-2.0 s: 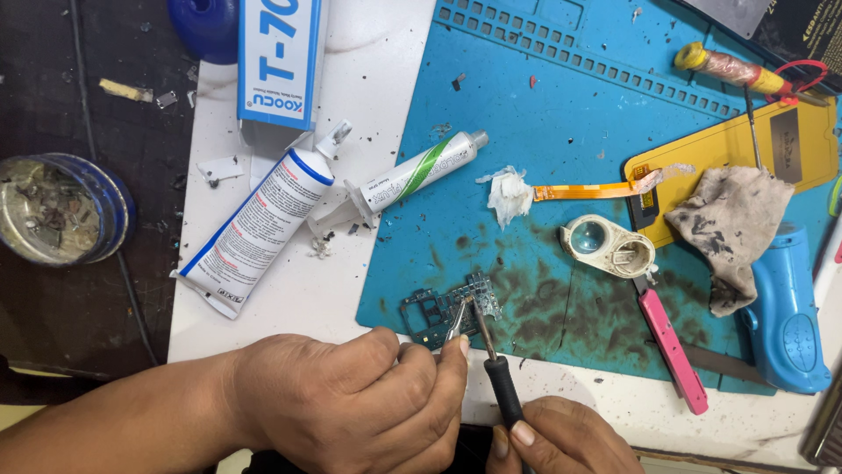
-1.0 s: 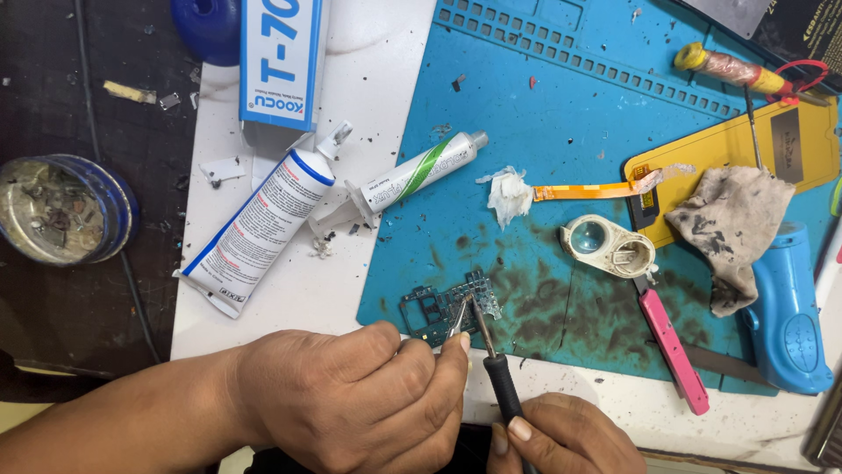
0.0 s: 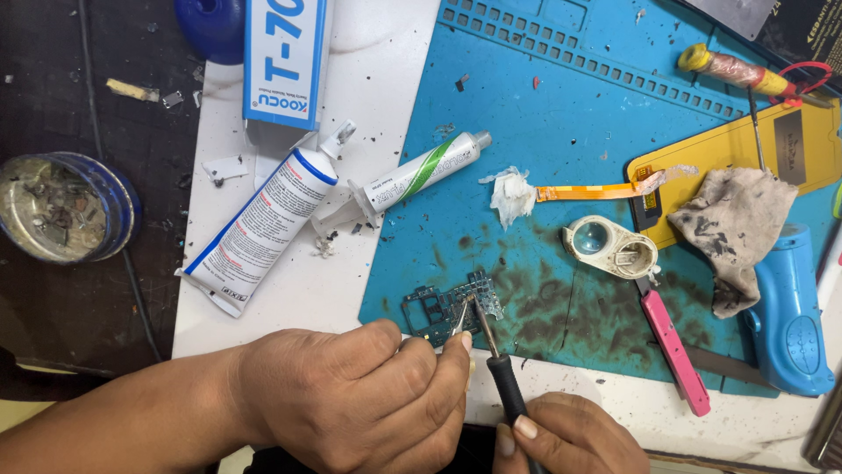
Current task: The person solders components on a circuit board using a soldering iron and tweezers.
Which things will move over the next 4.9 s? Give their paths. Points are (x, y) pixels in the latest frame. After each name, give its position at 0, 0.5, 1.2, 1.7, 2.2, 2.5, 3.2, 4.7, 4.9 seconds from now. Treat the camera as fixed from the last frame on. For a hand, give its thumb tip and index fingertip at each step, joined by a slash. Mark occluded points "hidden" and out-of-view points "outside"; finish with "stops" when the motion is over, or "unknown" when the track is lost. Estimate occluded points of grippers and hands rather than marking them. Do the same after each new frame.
left hand: (456, 412)/(439, 376) (444, 418)/(432, 379) (440, 416)/(432, 382) (450, 418)/(439, 379) (452, 416)/(433, 380) (455, 415)/(434, 380) (451, 420)/(430, 380) (446, 412)/(432, 379) (445, 414)/(430, 377)

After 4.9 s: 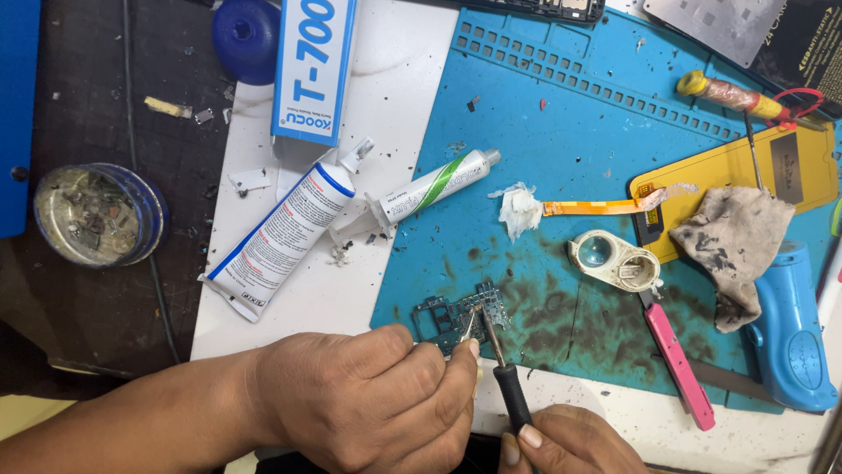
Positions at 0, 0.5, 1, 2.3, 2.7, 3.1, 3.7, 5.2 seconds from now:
metal tweezers: (467, 330) (468, 331) (465, 332) (460, 356) stops
left hand: (460, 412)/(445, 377) (461, 411)/(446, 378) (459, 414)/(441, 380) (454, 379)/(452, 363) stops

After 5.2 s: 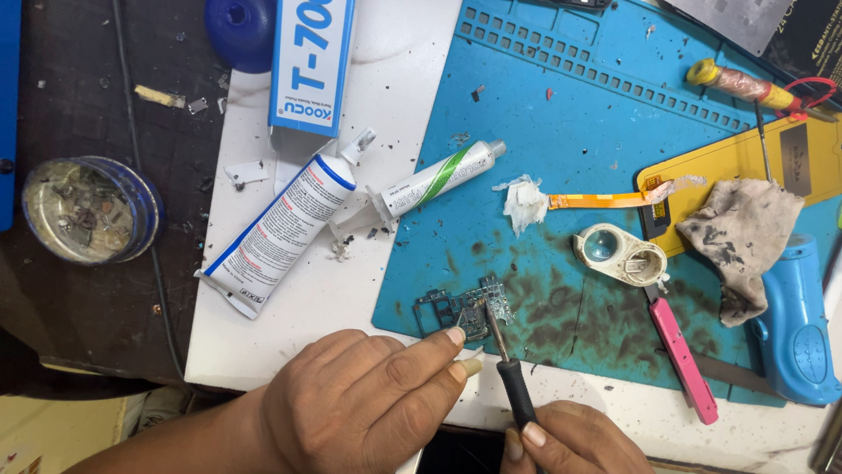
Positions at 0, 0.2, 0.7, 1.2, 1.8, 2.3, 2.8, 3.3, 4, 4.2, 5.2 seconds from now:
right hand: (513, 428)/(531, 414) (514, 428)/(530, 414) (516, 433)/(531, 419) (521, 441)/(528, 423) (516, 438)/(527, 422) (525, 440)/(530, 422) (532, 443)/(534, 425) (524, 444)/(532, 425) (519, 440)/(530, 424) (519, 442)/(528, 425) (514, 433)/(528, 419)

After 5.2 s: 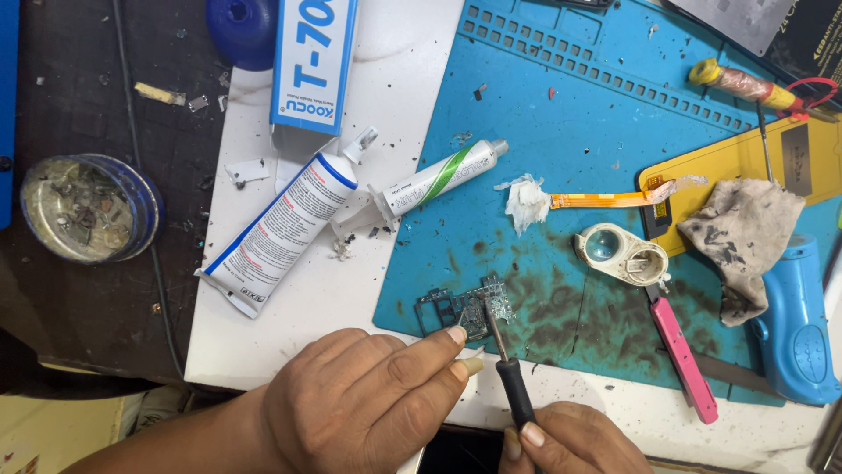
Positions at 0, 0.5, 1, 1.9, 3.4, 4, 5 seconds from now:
black-handled soldering iron: (513, 383) (511, 383) (515, 384) (514, 384) (512, 385) (554, 383) (527, 402)
right hand: (514, 431)/(528, 417) (513, 436)/(527, 419) (529, 443)/(531, 426) (513, 422)/(531, 417) (515, 438)/(527, 420) (541, 423)/(570, 421) (546, 460)/(542, 465)

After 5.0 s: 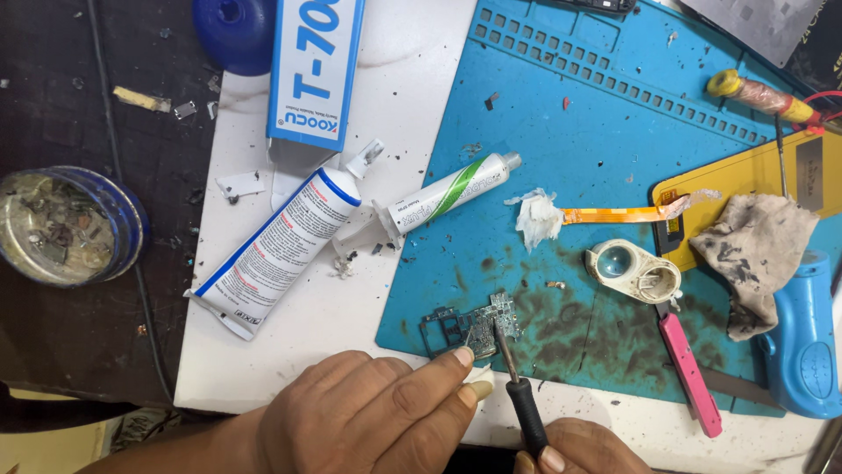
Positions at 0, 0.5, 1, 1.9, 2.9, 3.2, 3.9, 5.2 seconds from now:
black-handled soldering iron: (524, 399) (524, 400) (524, 400) (520, 402) (518, 400) (518, 401) (519, 403) (578, 411)
metal tweezers: (471, 375) (471, 375) (471, 376) (471, 376) (471, 376) (471, 375) (471, 376) (385, 452)
left hand: (460, 408)/(456, 392) (460, 409)/(455, 390) (458, 415)/(457, 391) (457, 416)/(456, 392) (458, 413)/(457, 392) (458, 413)/(457, 392) (458, 412)/(457, 391) (425, 387)/(451, 373)
right hand: (542, 457)/(538, 461) (537, 454)/(537, 453) (539, 455)/(538, 461) (543, 453)/(545, 448) (537, 452)/(533, 459) (535, 451)/(535, 468) (548, 452)/(552, 446) (606, 456)/(631, 412)

